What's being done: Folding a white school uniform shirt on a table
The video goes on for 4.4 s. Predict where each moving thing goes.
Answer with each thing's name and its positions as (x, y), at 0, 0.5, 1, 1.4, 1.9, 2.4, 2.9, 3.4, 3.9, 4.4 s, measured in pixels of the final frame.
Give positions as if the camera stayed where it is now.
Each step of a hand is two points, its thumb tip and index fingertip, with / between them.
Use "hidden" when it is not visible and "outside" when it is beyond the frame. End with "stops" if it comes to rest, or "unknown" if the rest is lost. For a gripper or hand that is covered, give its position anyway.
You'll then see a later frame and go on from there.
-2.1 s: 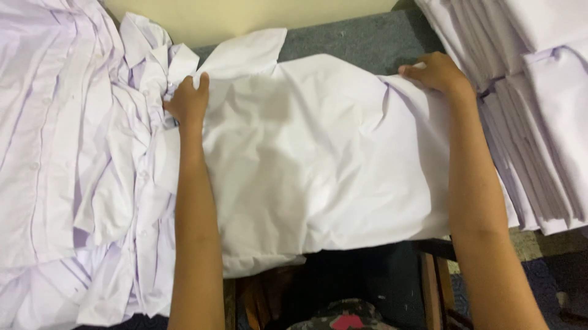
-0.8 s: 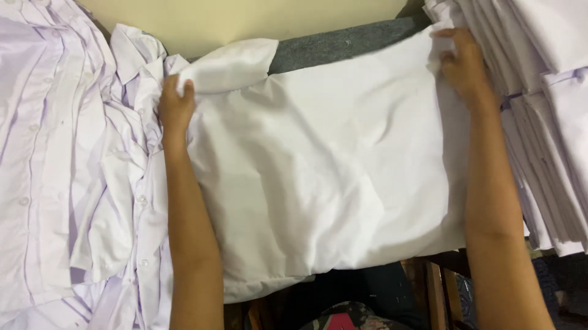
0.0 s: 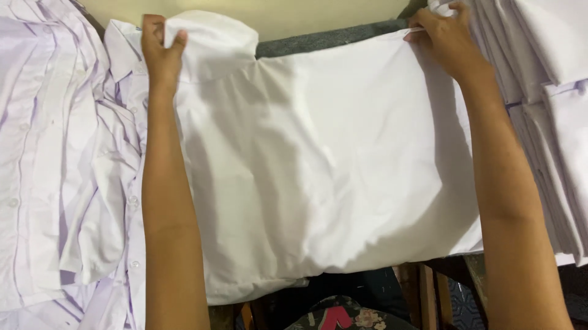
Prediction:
left hand: (184, 34)/(169, 27) (209, 56)/(198, 41) (276, 104)/(270, 81) (265, 106)/(264, 82) (275, 105)/(273, 81) (234, 102)/(232, 80) (185, 111)/(193, 88) (210, 105)/(191, 81) (217, 108)/(196, 81) (281, 114)/(278, 91)
right hand: (408, 39)/(413, 32) (400, 35)/(396, 27) (314, 109)/(308, 89) (421, 81)/(427, 60) (369, 79)/(364, 59) (404, 57)/(406, 38) (235, 118)/(216, 102) (268, 106)/(261, 85) (399, 69)/(405, 48) (336, 116)/(334, 92)

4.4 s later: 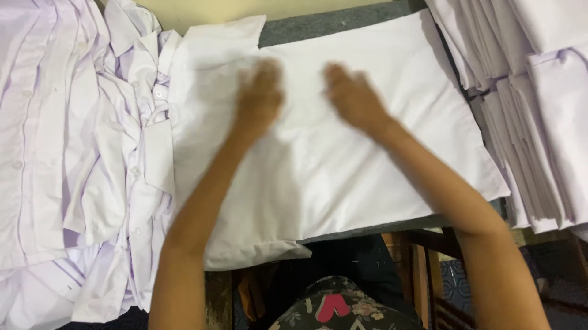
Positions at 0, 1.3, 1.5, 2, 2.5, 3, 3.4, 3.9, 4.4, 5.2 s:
left hand: (277, 92)/(274, 69) (350, 149)/(358, 122) (356, 152)/(371, 131) (371, 183)/(389, 162) (371, 181)/(388, 163) (370, 178)/(388, 163) (370, 178)/(388, 163) (369, 176)/(387, 159) (321, 121)/(323, 97) (228, 114)/(244, 89)
right hand: (330, 94)/(329, 70) (440, 160)/(445, 134) (436, 167)/(437, 149) (478, 198)/(452, 195) (431, 212)/(423, 202) (409, 246)/(418, 251) (377, 246)/(374, 237) (459, 212)/(467, 182) (371, 171)/(365, 143) (318, 147)/(310, 137)

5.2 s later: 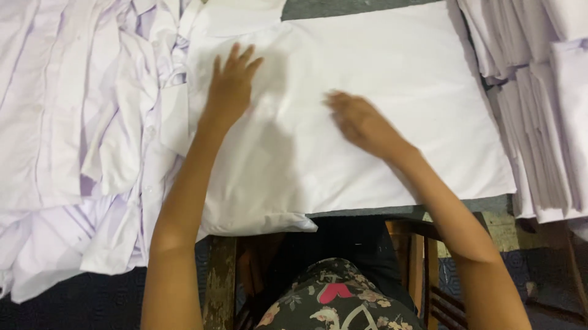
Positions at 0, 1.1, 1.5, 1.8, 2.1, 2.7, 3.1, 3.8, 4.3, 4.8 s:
left hand: (245, 83)/(263, 60) (235, 93)/(236, 72) (224, 95)/(234, 74) (217, 81)/(233, 72) (224, 85)/(236, 72) (230, 93)/(241, 82) (233, 92)/(241, 80) (228, 91)/(238, 77) (360, 208)/(379, 185) (381, 211)/(406, 189)
right hand: (335, 120)/(328, 109) (310, 267)/(288, 258) (209, 202)/(196, 179) (199, 202)/(192, 172) (218, 255)/(224, 249) (279, 211)/(268, 185) (388, 180)/(387, 154) (448, 187)/(456, 170) (426, 189)/(431, 180) (438, 177)/(444, 164)

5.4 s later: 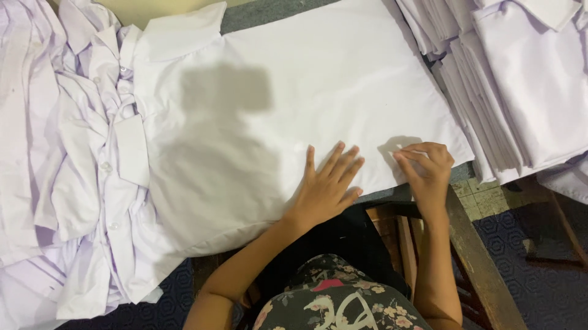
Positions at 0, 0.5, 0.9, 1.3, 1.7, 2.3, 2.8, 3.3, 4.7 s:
left hand: (362, 192)/(362, 158) (356, 202)/(371, 169) (408, 240)/(429, 227) (400, 209)/(398, 173) (341, 199)/(352, 182) (281, 167)/(280, 147) (280, 170)/(279, 148) (308, 146)/(301, 118) (344, 171)/(339, 141)
right hand: (392, 156)/(395, 156) (378, 168)/(384, 171) (460, 174)/(481, 166) (391, 167)/(381, 155) (401, 116)/(400, 100) (426, 147)/(422, 131) (426, 102)/(429, 80) (334, 130)/(329, 109) (358, 159)/(349, 133)

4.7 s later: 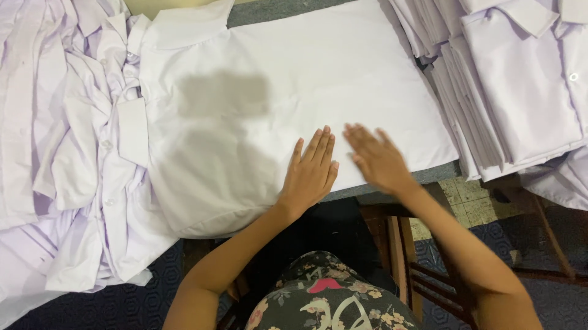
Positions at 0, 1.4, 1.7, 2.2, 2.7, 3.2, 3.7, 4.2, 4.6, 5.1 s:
left hand: (337, 164)/(334, 136) (323, 92)/(314, 70) (312, 65)/(304, 45) (311, 65)/(304, 44) (317, 47)/(312, 25) (320, 45)/(314, 26) (174, 57)/(173, 42) (165, 69)/(161, 53) (167, 68)/(161, 51) (181, 112)/(176, 94)
right hand: (351, 155)/(344, 130) (387, 63)/(398, 46) (318, 63)/(314, 41) (375, 31)/(381, 16) (332, 29)/(328, 15) (376, 18)/outside (202, 76)/(189, 54) (185, 78)/(174, 57) (249, 48)/(248, 32) (197, 124)/(189, 104)

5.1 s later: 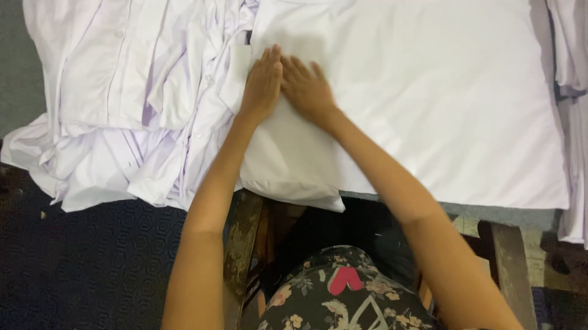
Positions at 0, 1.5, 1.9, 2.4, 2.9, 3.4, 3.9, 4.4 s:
white short-sleeved uniform shirt: (390, 92) (390, 92) (390, 92) (390, 92) (390, 92) (390, 92) (395, 108) (394, 107)
left hand: (279, 68)/(279, 49) (286, 142)/(274, 112) (316, 98)/(309, 72) (315, 100)/(310, 72) (413, 166)/(412, 127) (408, 174)/(414, 144) (239, 186)/(264, 165) (237, 184)/(261, 170)
right hand: (287, 85)/(286, 62) (482, 144)/(493, 125) (319, 100)/(316, 77) (535, 106)/(540, 88) (400, 163)/(398, 137) (550, 179)/(563, 154) (561, 230)/(542, 197) (564, 240)/(542, 198)

